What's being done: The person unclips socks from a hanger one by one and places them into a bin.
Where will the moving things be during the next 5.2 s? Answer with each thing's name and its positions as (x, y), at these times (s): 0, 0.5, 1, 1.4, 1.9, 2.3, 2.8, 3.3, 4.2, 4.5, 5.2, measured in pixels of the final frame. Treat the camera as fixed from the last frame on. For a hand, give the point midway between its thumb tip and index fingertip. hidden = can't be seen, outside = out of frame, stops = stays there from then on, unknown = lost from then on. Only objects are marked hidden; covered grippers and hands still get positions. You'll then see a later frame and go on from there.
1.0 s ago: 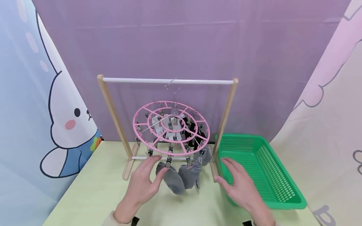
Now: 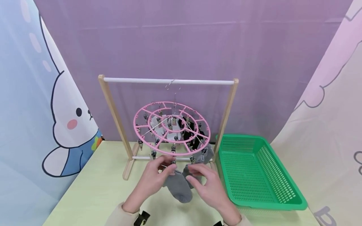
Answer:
dark gray sock: (179, 187) (182, 189) (181, 191) (182, 191) (188, 192) (200, 184) (222, 169) (242, 168) (238, 188) stops
left hand: (175, 163) (179, 163) (180, 166) (179, 167) (171, 162) (168, 162) (164, 160) (160, 157) stops
right hand: (186, 173) (179, 175) (179, 177) (179, 178) (186, 182) (201, 174) (227, 158) (247, 156) (241, 165) (224, 163) (193, 169)

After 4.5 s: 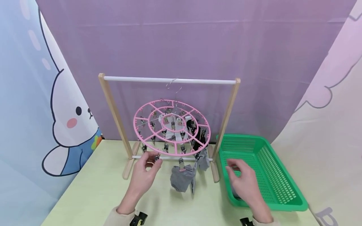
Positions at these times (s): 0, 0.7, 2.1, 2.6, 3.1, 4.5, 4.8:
dark gray sock: (181, 178) (181, 178) (177, 187) (175, 191) (176, 191) (205, 192) (216, 184)
left hand: (159, 158) (160, 158) (173, 163) (176, 165) (177, 168) (165, 161) (162, 160)
right hand: (225, 165) (194, 170) (178, 173) (177, 175) (178, 177) (206, 170) (217, 164)

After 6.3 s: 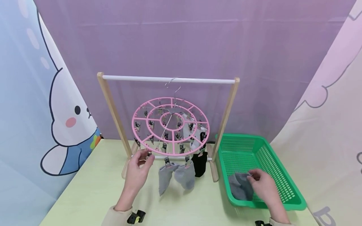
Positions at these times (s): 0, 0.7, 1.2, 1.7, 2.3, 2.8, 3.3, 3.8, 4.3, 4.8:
dark gray sock: (243, 186) (233, 191) stops
gray crew sock: (165, 178) (165, 178) (165, 178) (165, 178) (165, 178) (165, 178) (167, 188) (168, 187) (167, 187) (178, 188)
left hand: (151, 154) (151, 157) (166, 162) (173, 161) (173, 162) (174, 164) (174, 164) (175, 165) (173, 166) (167, 163)
right hand: (247, 175) (239, 171) (223, 169) (207, 173) (185, 171) (180, 170) (177, 176) (177, 177) (177, 179) (184, 182)

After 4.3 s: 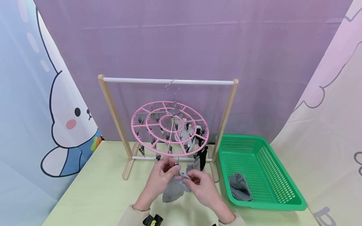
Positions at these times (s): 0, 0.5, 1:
gray crew sock: (174, 189) (185, 188) (197, 181)
left hand: (177, 167) (171, 165) (168, 165)
right hand: (182, 180) (189, 182) (201, 175)

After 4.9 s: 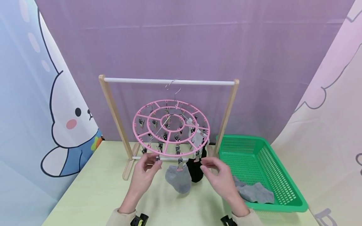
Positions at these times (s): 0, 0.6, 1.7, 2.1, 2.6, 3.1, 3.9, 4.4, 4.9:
light gray ankle sock: (179, 179) (179, 179) (180, 187) (182, 189) (181, 193) (182, 192) (190, 193) (200, 190) (215, 179)
left hand: (159, 159) (156, 159) (177, 165) (179, 165) (181, 166) (180, 166) (175, 164) (170, 163) (166, 162)
right hand: (200, 164) (186, 168) (179, 174) (179, 178) (180, 179) (180, 179) (191, 185) (203, 181) (219, 170)

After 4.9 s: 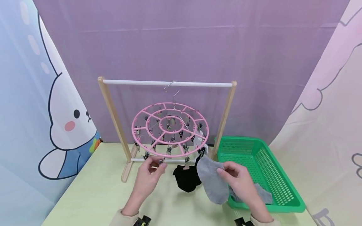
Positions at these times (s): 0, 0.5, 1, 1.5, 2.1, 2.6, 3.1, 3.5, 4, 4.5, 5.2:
light gray ankle sock: (213, 180) (232, 169) (240, 175) (244, 184) (236, 182) stops
black sock: (186, 178) (186, 178) (186, 178) (186, 178) (186, 178) (186, 178) (186, 178) (186, 178) (186, 178) (177, 182) (178, 184)
left hand: (164, 163) (160, 161) (159, 161) (158, 160) (156, 160) (156, 160) (157, 160) (158, 160) (158, 159) (157, 160) (168, 166)
right hand: (217, 171) (239, 160) (246, 166) (252, 176) (245, 180) (224, 166) (205, 165) (190, 170) (183, 174) stops

